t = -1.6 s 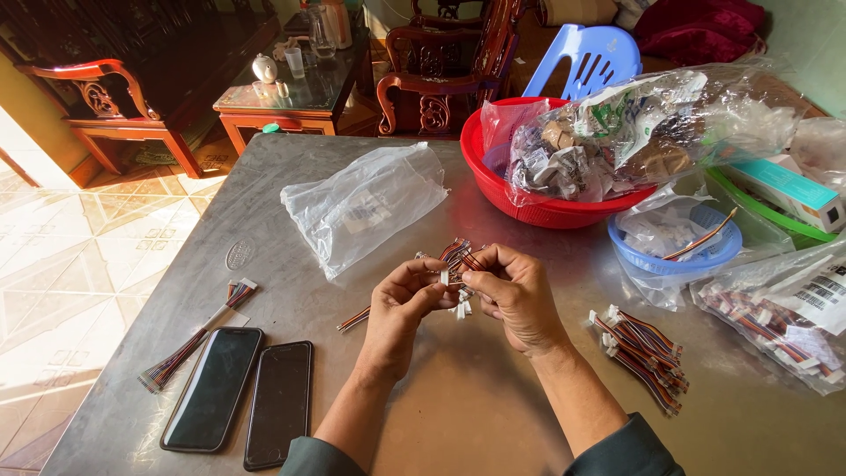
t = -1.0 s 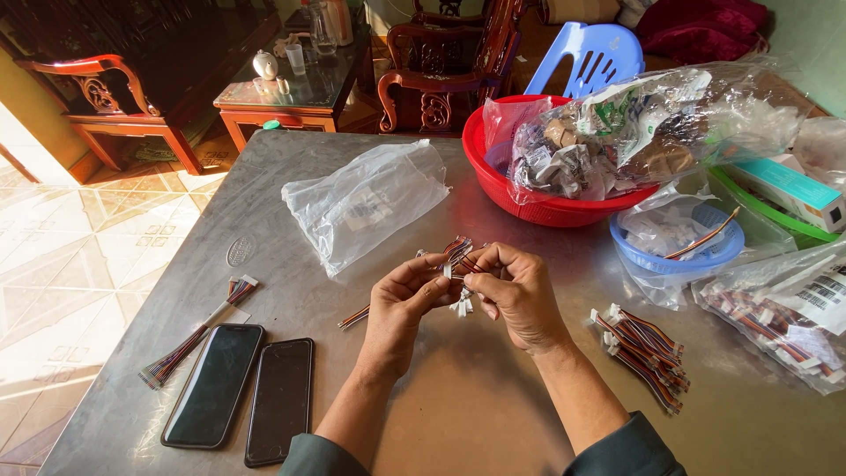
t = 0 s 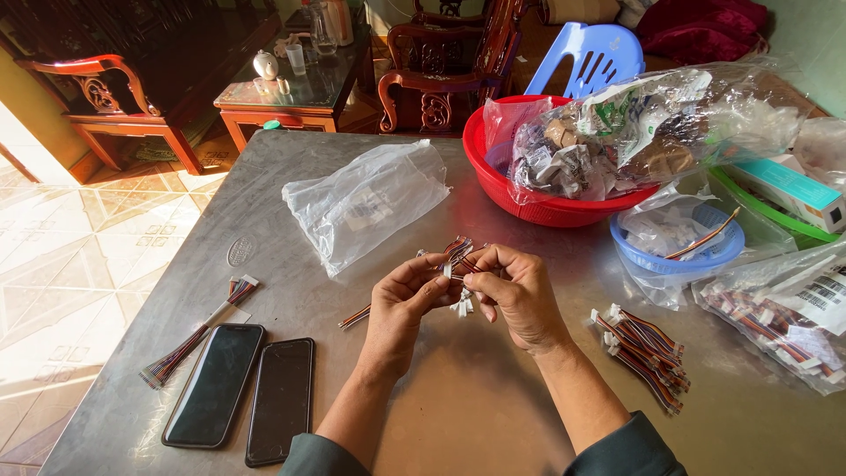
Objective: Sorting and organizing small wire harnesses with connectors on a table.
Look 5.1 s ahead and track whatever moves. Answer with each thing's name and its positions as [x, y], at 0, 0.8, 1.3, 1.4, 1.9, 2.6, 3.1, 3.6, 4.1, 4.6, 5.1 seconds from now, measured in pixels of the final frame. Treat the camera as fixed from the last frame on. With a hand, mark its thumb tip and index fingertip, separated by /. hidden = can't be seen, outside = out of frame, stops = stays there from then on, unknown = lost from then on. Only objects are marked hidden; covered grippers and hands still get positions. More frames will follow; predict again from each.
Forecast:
right hand: [465, 281]/[474, 283] [464, 275]/[472, 283] [461, 278]/[470, 281] [462, 278]/[469, 281] [455, 279]/[464, 280] [453, 282]/[456, 282] [450, 276]/[452, 275] [451, 279]/[456, 275] [463, 276]/[470, 272] [465, 281]/[474, 280] [461, 277]/[469, 280]

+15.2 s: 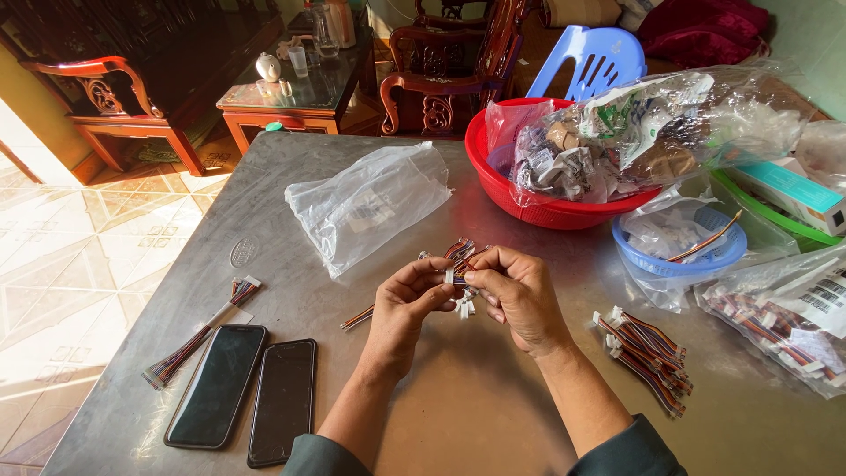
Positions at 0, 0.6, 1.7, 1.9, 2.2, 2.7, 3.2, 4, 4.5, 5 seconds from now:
left hand: [453, 287]/[450, 261] [452, 286]/[449, 262] [452, 287]/[450, 262] [452, 286]/[449, 261] [446, 282]/[446, 265] [442, 273]/[445, 268] stops
right hand: [468, 276]/[473, 279] [460, 280]/[470, 279] [462, 280]/[468, 279] [462, 282]/[467, 279] [464, 278]/[463, 275] [461, 278]/[459, 278] [453, 284]/[454, 279] stops

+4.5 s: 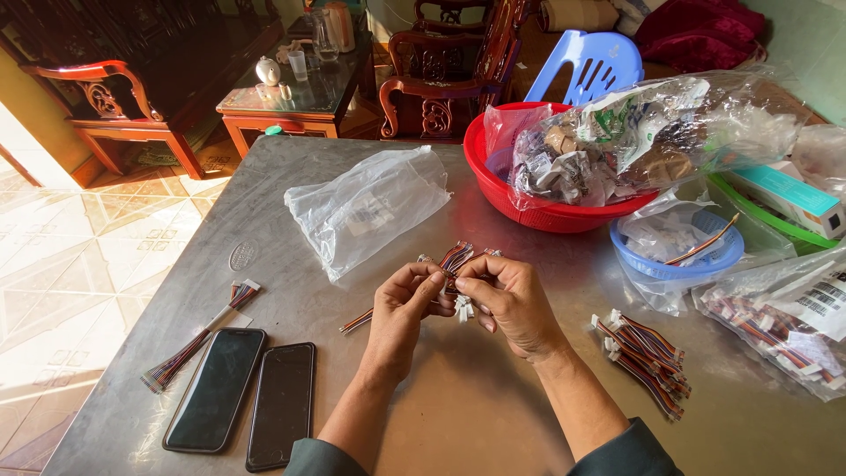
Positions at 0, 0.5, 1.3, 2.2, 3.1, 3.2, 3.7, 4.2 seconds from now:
left hand: [439, 274]/[445, 275] [440, 272]/[445, 276] [450, 288]/[451, 267] [449, 285]/[449, 263] [449, 286]/[450, 263] [450, 286]/[451, 263] [443, 288]/[445, 271] [441, 276]/[446, 273]
right hand: [453, 283]/[453, 283] [452, 287]/[457, 284] [468, 280]/[477, 279] [461, 279]/[470, 280] [459, 281]/[466, 281] [462, 280]/[468, 282] [462, 281]/[463, 281] [457, 287]/[459, 284]

